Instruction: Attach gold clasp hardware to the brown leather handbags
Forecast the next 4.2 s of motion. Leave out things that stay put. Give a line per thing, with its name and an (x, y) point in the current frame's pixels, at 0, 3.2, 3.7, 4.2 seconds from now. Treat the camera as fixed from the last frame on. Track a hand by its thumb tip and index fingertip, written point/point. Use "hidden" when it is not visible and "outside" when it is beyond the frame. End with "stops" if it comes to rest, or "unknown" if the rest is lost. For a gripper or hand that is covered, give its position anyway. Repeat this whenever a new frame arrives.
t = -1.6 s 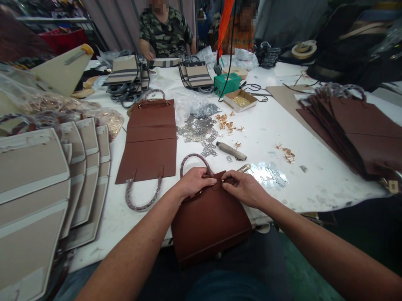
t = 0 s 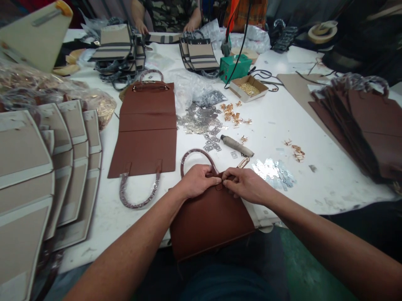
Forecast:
brown leather handbag with beige lining: (211, 216) (192, 212) (195, 205) (202, 210)
left hand: (221, 182)/(222, 181) (205, 220)/(205, 205) (203, 218)/(203, 203) (204, 219)/(207, 209)

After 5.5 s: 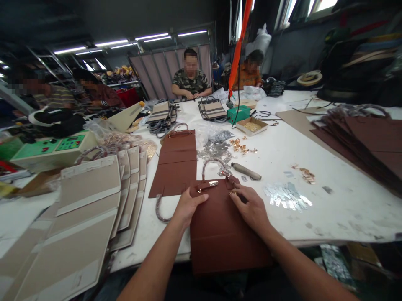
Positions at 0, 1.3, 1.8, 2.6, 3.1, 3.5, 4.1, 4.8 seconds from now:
right hand: (233, 194)/(232, 193) (184, 231)/(179, 224) (232, 202)/(227, 193) (225, 203)/(218, 201) (225, 204)/(217, 202) (226, 203)/(218, 201) (225, 205)/(218, 203) (222, 204)/(219, 203)

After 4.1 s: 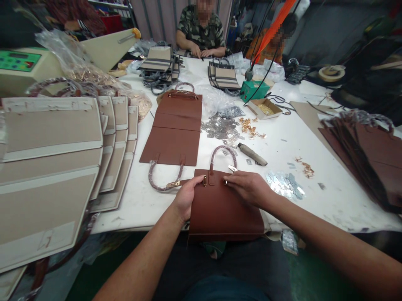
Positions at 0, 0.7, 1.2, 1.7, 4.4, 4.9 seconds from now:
brown leather handbag with beige lining: (225, 207) (224, 205) (225, 191) (227, 204) hidden hidden
flat brown leather bag panel with handles: (175, 129) (175, 129) (175, 129) (175, 129) (171, 136) (184, 90)
right hand: (230, 184)/(221, 180) (226, 183)/(222, 181) (222, 180)/(222, 177) (228, 186)/(230, 188) (184, 101)/(185, 102) (200, 82)/(201, 81)

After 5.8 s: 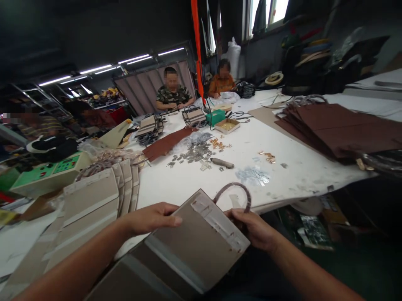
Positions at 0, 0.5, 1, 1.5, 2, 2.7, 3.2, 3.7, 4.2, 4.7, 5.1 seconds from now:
brown leather handbag with beige lining: (179, 255) (187, 253) (180, 260) (184, 264) (183, 257) (182, 259) (179, 253) (177, 257) (177, 255) (177, 258) (177, 258)
small metal backing plate: hidden hidden hidden hidden hidden hidden hidden hidden (232, 185) (212, 202) (213, 203)
left hand: (184, 221)/(191, 224) (208, 209)/(216, 201) (205, 212)/(215, 207) (208, 209)/(207, 202) (206, 204)/(209, 202) (211, 216)/(211, 203) stops
right hand: (231, 211)/(221, 220) (238, 237)/(228, 247) (230, 242)/(224, 257) (226, 212)/(229, 210) (219, 207)/(215, 201) (219, 207)/(214, 201) (219, 209)/(214, 200) (246, 182)/(248, 178) (231, 185)/(235, 186) (212, 200)/(216, 203) (214, 203)/(219, 206)

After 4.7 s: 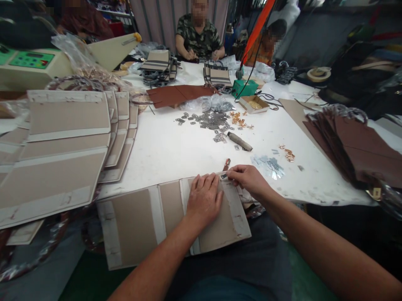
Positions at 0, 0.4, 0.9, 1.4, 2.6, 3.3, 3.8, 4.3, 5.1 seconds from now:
brown leather handbag with beige lining: (173, 217) (173, 217) (173, 218) (173, 217) (176, 211) (174, 211) (173, 211) (172, 203) (175, 194)
left hand: (222, 191)/(221, 177) (222, 191)/(221, 176) (222, 191)/(223, 177) (222, 192)/(225, 179) (230, 195)/(226, 181) (230, 196)/(227, 182) (225, 191)/(225, 179) (224, 191)/(224, 179) (221, 194)/(222, 178)
right hand: (227, 173)/(228, 178) (226, 177)/(230, 182) (226, 177)/(228, 180) (226, 177)/(227, 181) (239, 202)/(237, 201) (240, 204)/(238, 209) (235, 197)/(236, 201) (247, 160)/(247, 155) (209, 133)/(213, 127)

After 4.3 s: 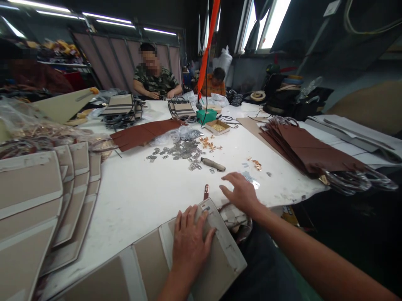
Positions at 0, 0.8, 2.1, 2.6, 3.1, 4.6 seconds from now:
brown leather handbag with beige lining: (154, 268) (157, 252) (162, 254) (154, 281) (159, 284) (161, 278)
small metal backing plate: hidden hidden hidden (239, 175) (221, 228) (222, 240)
left hand: (210, 227)/(207, 213) (208, 231)/(206, 213) (209, 226)/(207, 212) (211, 230)/(208, 214) (213, 233)/(210, 215) (217, 234)/(210, 215)
right hand: (223, 186)/(222, 181) (184, 167)/(187, 159) (246, 166)/(240, 164) (241, 176)/(241, 175) (223, 230)/(221, 220) (223, 237)/(226, 232)

